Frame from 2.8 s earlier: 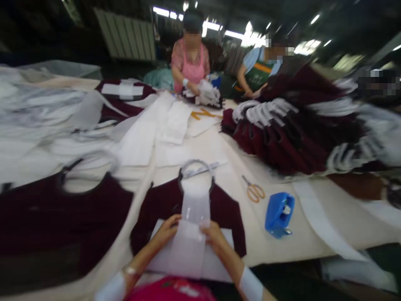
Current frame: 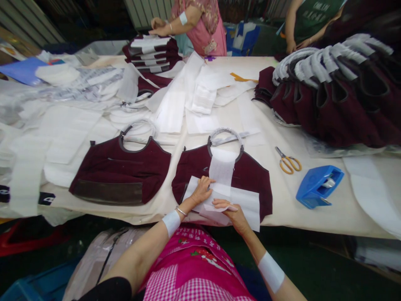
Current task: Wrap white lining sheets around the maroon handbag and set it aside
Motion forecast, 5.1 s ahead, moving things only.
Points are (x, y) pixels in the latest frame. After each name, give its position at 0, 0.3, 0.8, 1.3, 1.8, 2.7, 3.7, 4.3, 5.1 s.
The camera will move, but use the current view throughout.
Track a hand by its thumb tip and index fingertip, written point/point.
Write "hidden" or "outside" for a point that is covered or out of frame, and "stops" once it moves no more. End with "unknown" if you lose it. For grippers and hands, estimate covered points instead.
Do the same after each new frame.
long white lining strip: (220, 184) (220, 182) (221, 182) (221, 182) (217, 195) (220, 178) stops
left hand: (209, 190)/(215, 183) (207, 186)/(214, 182) (214, 186)/(221, 186) (213, 197)/(219, 195) (213, 197)/(219, 195) (209, 189)/(212, 176) (211, 187)/(216, 181) (220, 197)/(221, 187) (219, 198)/(224, 188)
right hand: (220, 208)/(216, 208) (220, 209)/(216, 209) (220, 210)/(217, 209) (219, 210)/(216, 209) (216, 245)/(207, 234) (221, 188)/(223, 194) (222, 185)/(223, 186) (223, 185)/(224, 185) (231, 175)/(230, 174)

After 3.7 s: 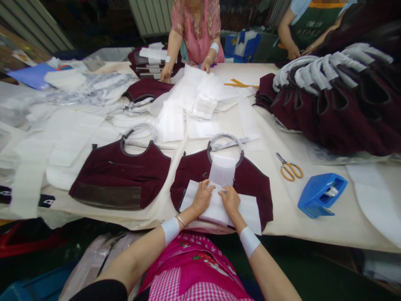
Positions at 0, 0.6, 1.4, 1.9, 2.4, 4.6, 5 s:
left hand: (209, 193)/(215, 187) (219, 204)/(220, 193) stops
right hand: (221, 191)/(222, 192) (223, 191)/(223, 191) (230, 181)/(229, 180) (227, 180)/(229, 178) (208, 178)/(205, 179) unknown

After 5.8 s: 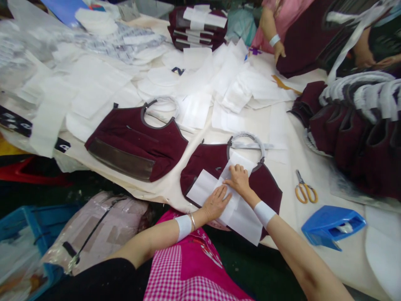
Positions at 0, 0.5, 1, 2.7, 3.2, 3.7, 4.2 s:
maroon handbag with ring handles: (232, 184) (232, 184) (232, 184) (232, 191) (234, 191) (237, 175) (250, 152)
long white lining strip: (232, 184) (233, 185) (233, 186) (229, 192) (229, 190) (237, 179) (255, 157)
wide white lining sheet: (226, 206) (226, 206) (226, 206) (228, 205) (227, 203) (221, 186) (235, 155)
left hand: (225, 203)/(232, 194) (225, 201)/(233, 194) (224, 201)/(232, 195) (208, 199)/(204, 194) (207, 195)/(200, 188) unknown
right hand: (226, 175)/(233, 169) (232, 171)/(237, 167) (229, 194)/(226, 182) (264, 169)/(263, 171) (268, 174)/(264, 167) (281, 176)/(274, 167) (301, 159)/(298, 154)

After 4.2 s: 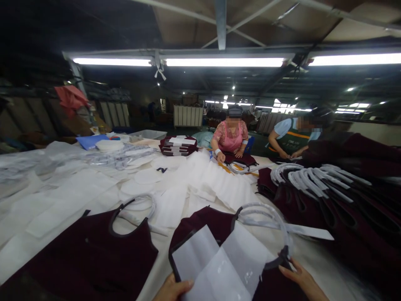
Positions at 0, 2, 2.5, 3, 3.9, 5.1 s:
maroon handbag with ring handles: (226, 261) (218, 191) stops
maroon handbag with ring handles: (85, 263) (101, 275) (83, 282) outside outside outside
long white lining strip: (232, 269) (218, 185) stops
wide white lining sheet: (207, 272) (212, 190) stops
left hand: (194, 268)/(195, 259) outside (15, 273)/(11, 278) unknown

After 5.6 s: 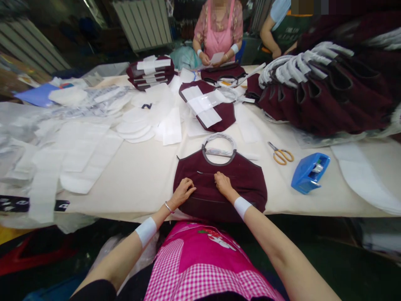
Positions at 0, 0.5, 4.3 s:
maroon handbag with ring handles: (220, 186) (219, 187) (147, 184)
left hand: (195, 188)/(194, 189) (181, 175)/(177, 171) (103, 200)/(104, 199)
right hand: (218, 180)/(215, 181) (304, 217)/(302, 211) (164, 126)/(162, 124)

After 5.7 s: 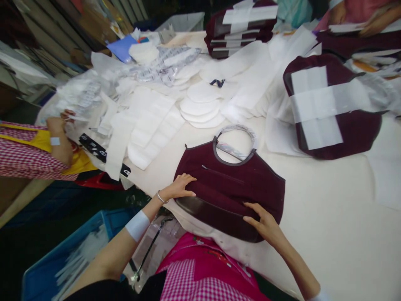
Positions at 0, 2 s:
maroon handbag with ring handles: (229, 191) (217, 194)
left hand: (196, 196)/(198, 180) (209, 214)/(224, 212)
right hand: (245, 216)/(243, 205) (334, 277)/(314, 272)

